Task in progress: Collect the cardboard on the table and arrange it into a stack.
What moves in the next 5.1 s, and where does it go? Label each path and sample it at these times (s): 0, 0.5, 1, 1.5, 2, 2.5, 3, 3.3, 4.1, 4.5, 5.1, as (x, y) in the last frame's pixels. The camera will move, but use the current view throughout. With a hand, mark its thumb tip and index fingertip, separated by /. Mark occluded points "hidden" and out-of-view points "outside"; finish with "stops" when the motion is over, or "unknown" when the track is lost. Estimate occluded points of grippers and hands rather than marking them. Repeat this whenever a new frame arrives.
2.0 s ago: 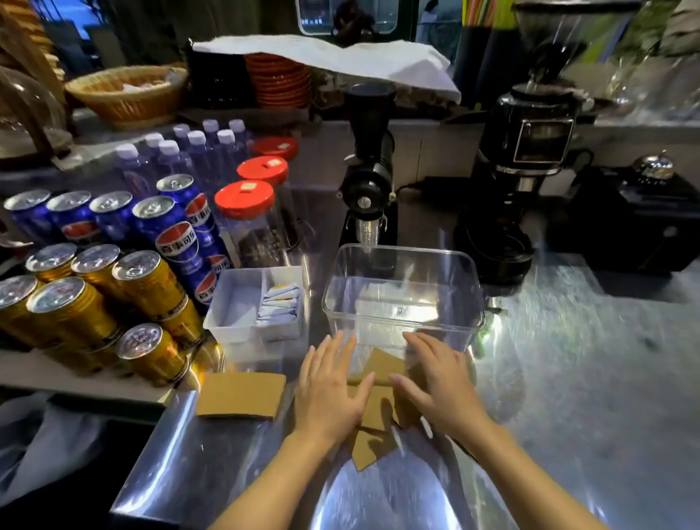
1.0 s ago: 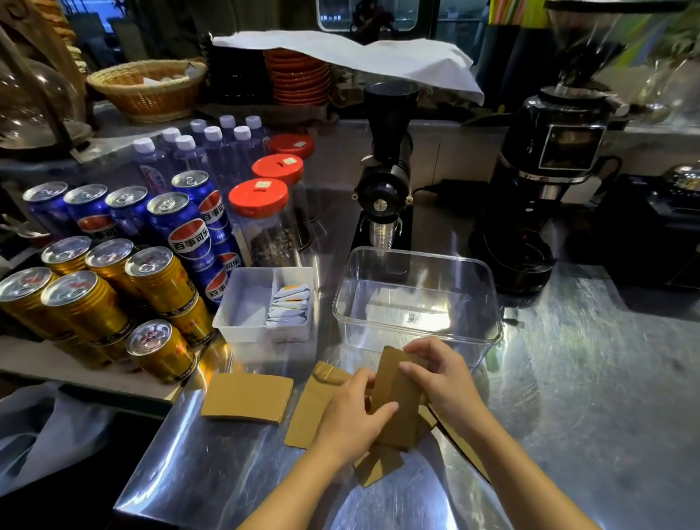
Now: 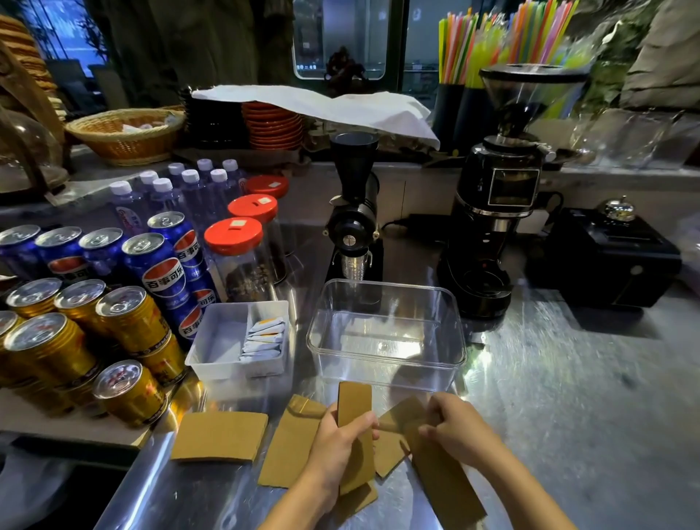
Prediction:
brown cardboard sleeve: (354, 435) (346, 461) (324, 458) (330, 452) (332, 444) (309, 460) (277, 454) (274, 459) (317, 462) (275, 455) (257, 459)
brown cardboard sleeve: (443, 472) (370, 463) (335, 460) (345, 458) (341, 449) hidden hidden hidden hidden hidden hidden
brown cardboard sleeve: (394, 435) (394, 435) (389, 437) (393, 437) (379, 443) (314, 457) (283, 449) (281, 455) hidden hidden hidden
brown cardboard sleeve: (352, 497) (352, 497) (352, 497) (352, 497) (352, 497) (352, 497) (331, 478) (338, 477) (333, 453) (273, 453) (257, 456)
left hand: (375, 417)/(368, 413) (389, 457)/(384, 436) (351, 423)/(365, 437) (351, 412)/(352, 394) (332, 382)/(354, 401) (328, 430)/(334, 399) (291, 414)/(299, 388) (287, 417)/(292, 391) (342, 415)/(368, 431) (286, 414)/(297, 395) (259, 410)/(266, 393)
right hand: (418, 425)/(424, 417) (377, 406)/(382, 404) (379, 444)/(418, 408) (398, 425)/(422, 415) (384, 389)/(387, 394) (361, 405)/(364, 402) (334, 501)/(332, 411) (338, 460)/(361, 431) (350, 407)/(354, 406) (326, 423)/(339, 409) (302, 453)/(323, 416)

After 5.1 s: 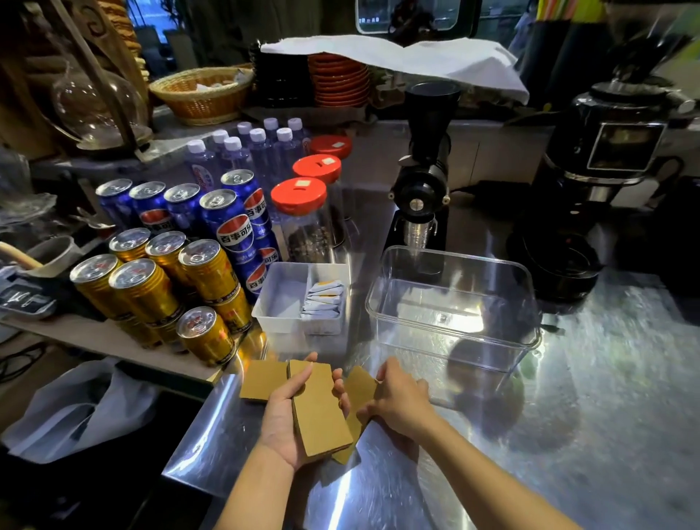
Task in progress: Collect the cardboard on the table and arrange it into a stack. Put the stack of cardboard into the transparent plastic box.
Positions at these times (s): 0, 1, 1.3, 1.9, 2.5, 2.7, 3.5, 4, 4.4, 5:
brown cardboard sleeve: (317, 410) (385, 433) (389, 424) (441, 394) (438, 396) (439, 394) (431, 391) (351, 377) (289, 368) (281, 381)
brown cardboard sleeve: (355, 410) (441, 402) (440, 413) hidden hidden hidden hidden hidden hidden hidden
left hand: (319, 366)/(326, 350) (400, 369)/(432, 392) (421, 392)/(431, 388) (424, 407)/(425, 392) (404, 365)/(417, 369) (409, 362)/(416, 375) (404, 386)/(400, 369) (327, 371)/(324, 351) (267, 360)/(270, 353) (265, 383)/(256, 371)
right hand: (356, 410)/(377, 380) (426, 375)/(434, 373) (416, 385)/(421, 374) (458, 404)/(472, 385) (463, 378)/(456, 384) (465, 374)/(457, 381) (451, 387)/(458, 380) (378, 384)/(386, 359) (311, 363)/(333, 343) (294, 379)/(322, 365)

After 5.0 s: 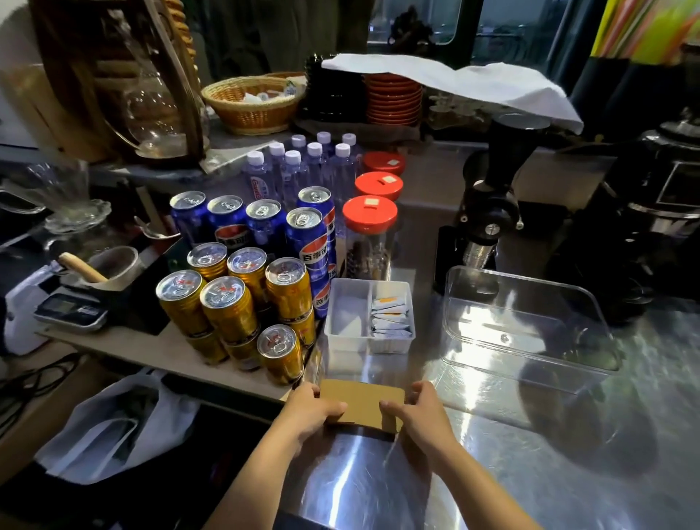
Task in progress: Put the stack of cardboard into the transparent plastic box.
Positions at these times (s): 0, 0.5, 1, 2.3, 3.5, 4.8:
brown cardboard sleeve: (362, 402) (412, 416) (480, 428) (461, 425) (507, 341) (506, 311)
small stack of cardboard sleeves: (360, 414) (412, 416) (481, 428) (461, 425) (508, 341) (507, 310)
left hand: (348, 404)/(330, 390) (400, 436)/(392, 397) (479, 435)/(462, 392) (445, 441)/(442, 403) (477, 343)/(477, 314) (491, 303)/(490, 306)
right hand: (379, 400)/(402, 386) (426, 426)/(429, 405) (487, 448)/(504, 412) (499, 404)/(489, 412) (545, 359)/(553, 333) (527, 315)/(533, 319)

